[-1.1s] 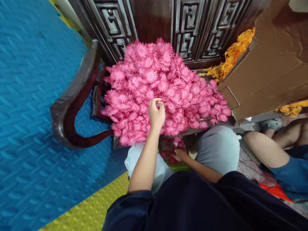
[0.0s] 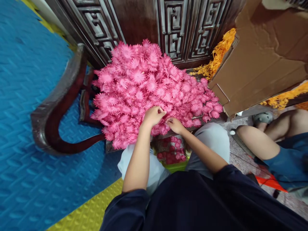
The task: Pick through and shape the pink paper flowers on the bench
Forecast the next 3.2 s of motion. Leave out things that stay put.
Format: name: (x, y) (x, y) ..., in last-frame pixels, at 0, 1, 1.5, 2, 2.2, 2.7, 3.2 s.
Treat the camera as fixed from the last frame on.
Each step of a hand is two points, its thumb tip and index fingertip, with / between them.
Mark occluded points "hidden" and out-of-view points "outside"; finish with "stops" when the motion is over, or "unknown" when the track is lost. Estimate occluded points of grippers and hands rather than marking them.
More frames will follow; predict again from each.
left hand: (165, 112)/(163, 115) (167, 109)/(166, 112) (168, 109)/(166, 111) (168, 109)/(166, 112) (169, 110)/(167, 112) (168, 109)/(166, 111) (174, 104)/(175, 105)
right hand: (166, 122)/(165, 124) (202, 104)/(200, 102) (209, 106)/(210, 103) (209, 103)/(210, 101) (210, 104)/(209, 101) (211, 103)/(211, 102) (206, 92)/(206, 92)

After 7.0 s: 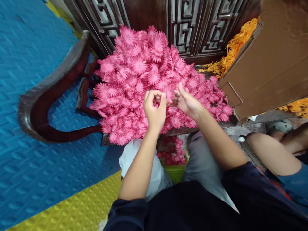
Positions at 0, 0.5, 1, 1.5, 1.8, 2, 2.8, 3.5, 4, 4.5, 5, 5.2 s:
pink paper flower: (169, 94) (168, 95) (167, 91) (167, 94) (167, 93) (169, 95) (165, 97) (167, 98) (167, 101) (171, 100) (165, 97) (167, 97)
left hand: (164, 94)/(165, 98) (169, 96)/(166, 94) (169, 96)/(168, 94) (163, 97)/(164, 95) (167, 97)/(167, 96) (167, 97)/(167, 96) (159, 96)/(160, 97) (157, 95)/(159, 96) (155, 95)/(157, 98) (159, 95)/(160, 97) stops
right hand: (174, 84)/(171, 95) (173, 92)/(172, 93) (170, 94)/(168, 90) (170, 94)/(168, 92) (169, 96)/(171, 97) (170, 94)/(172, 95) (169, 97)/(168, 97) (171, 95)/(173, 98) (170, 100)/(173, 101) (175, 98)/(177, 100) (168, 98)/(170, 97) (169, 96)/(171, 98)

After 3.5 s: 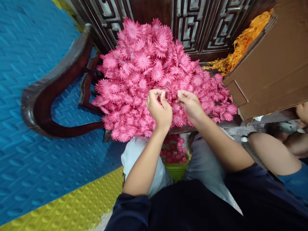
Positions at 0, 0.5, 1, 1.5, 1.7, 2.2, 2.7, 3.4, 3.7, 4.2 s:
pink paper flower: (171, 96) (171, 99) (175, 98) (169, 95) (170, 94) (172, 95) (178, 93) (176, 93) (179, 93) (176, 94)
left hand: (161, 92)/(162, 93) (159, 92)/(160, 95) (163, 92)/(164, 94) (161, 91)/(162, 91) (163, 92)/(163, 92) (164, 87)/(164, 91) (178, 95)/(175, 92) (171, 90)/(172, 94) stops

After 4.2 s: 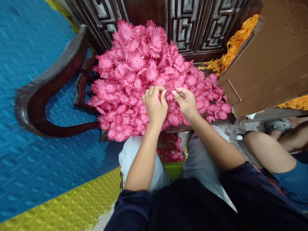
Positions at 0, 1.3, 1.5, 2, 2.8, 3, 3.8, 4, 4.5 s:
pink paper flower: hidden hidden hidden hidden (192, 65) (182, 89) (172, 93) (175, 94) (177, 100)
right hand: (171, 92)/(173, 93) (211, 91)/(210, 94) (217, 80)/(215, 82) unknown

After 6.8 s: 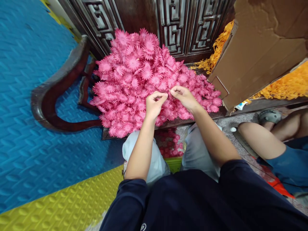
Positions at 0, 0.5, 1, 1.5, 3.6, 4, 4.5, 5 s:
pink paper flower: (169, 93) (168, 94) (164, 94) (167, 94) (157, 94) (158, 96) (159, 95) (163, 95)
left hand: (168, 95)/(168, 96) (167, 95)/(167, 95) (161, 91)/(161, 95) (160, 91)/(160, 94) (151, 92)/(150, 93) (156, 93)/(157, 95) (157, 97)/(159, 97) (163, 96)/(163, 97)

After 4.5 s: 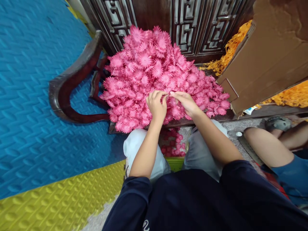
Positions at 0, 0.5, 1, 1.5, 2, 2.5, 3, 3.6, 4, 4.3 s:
pink paper flower: (168, 94) (173, 94) (172, 95) (172, 96) (173, 94) (171, 93) (182, 86) (163, 95) (166, 95) (166, 95)
left hand: (166, 96)/(168, 96) (173, 95)/(172, 96) (171, 95)/(171, 95) (173, 95)/(171, 97) (173, 94)/(171, 96) (164, 94)/(164, 95) (146, 87)/(146, 93) (162, 93)/(162, 93) (164, 95)/(166, 96) (164, 95)/(165, 95)
right hand: (171, 93)/(170, 97) (174, 94)/(173, 94) (173, 96)/(172, 95) (173, 97)/(173, 96) (174, 94)/(174, 94) (176, 92)/(175, 91) (185, 82)/(183, 83) (162, 94)/(163, 94) (165, 94)/(166, 94) (167, 95)/(166, 95)

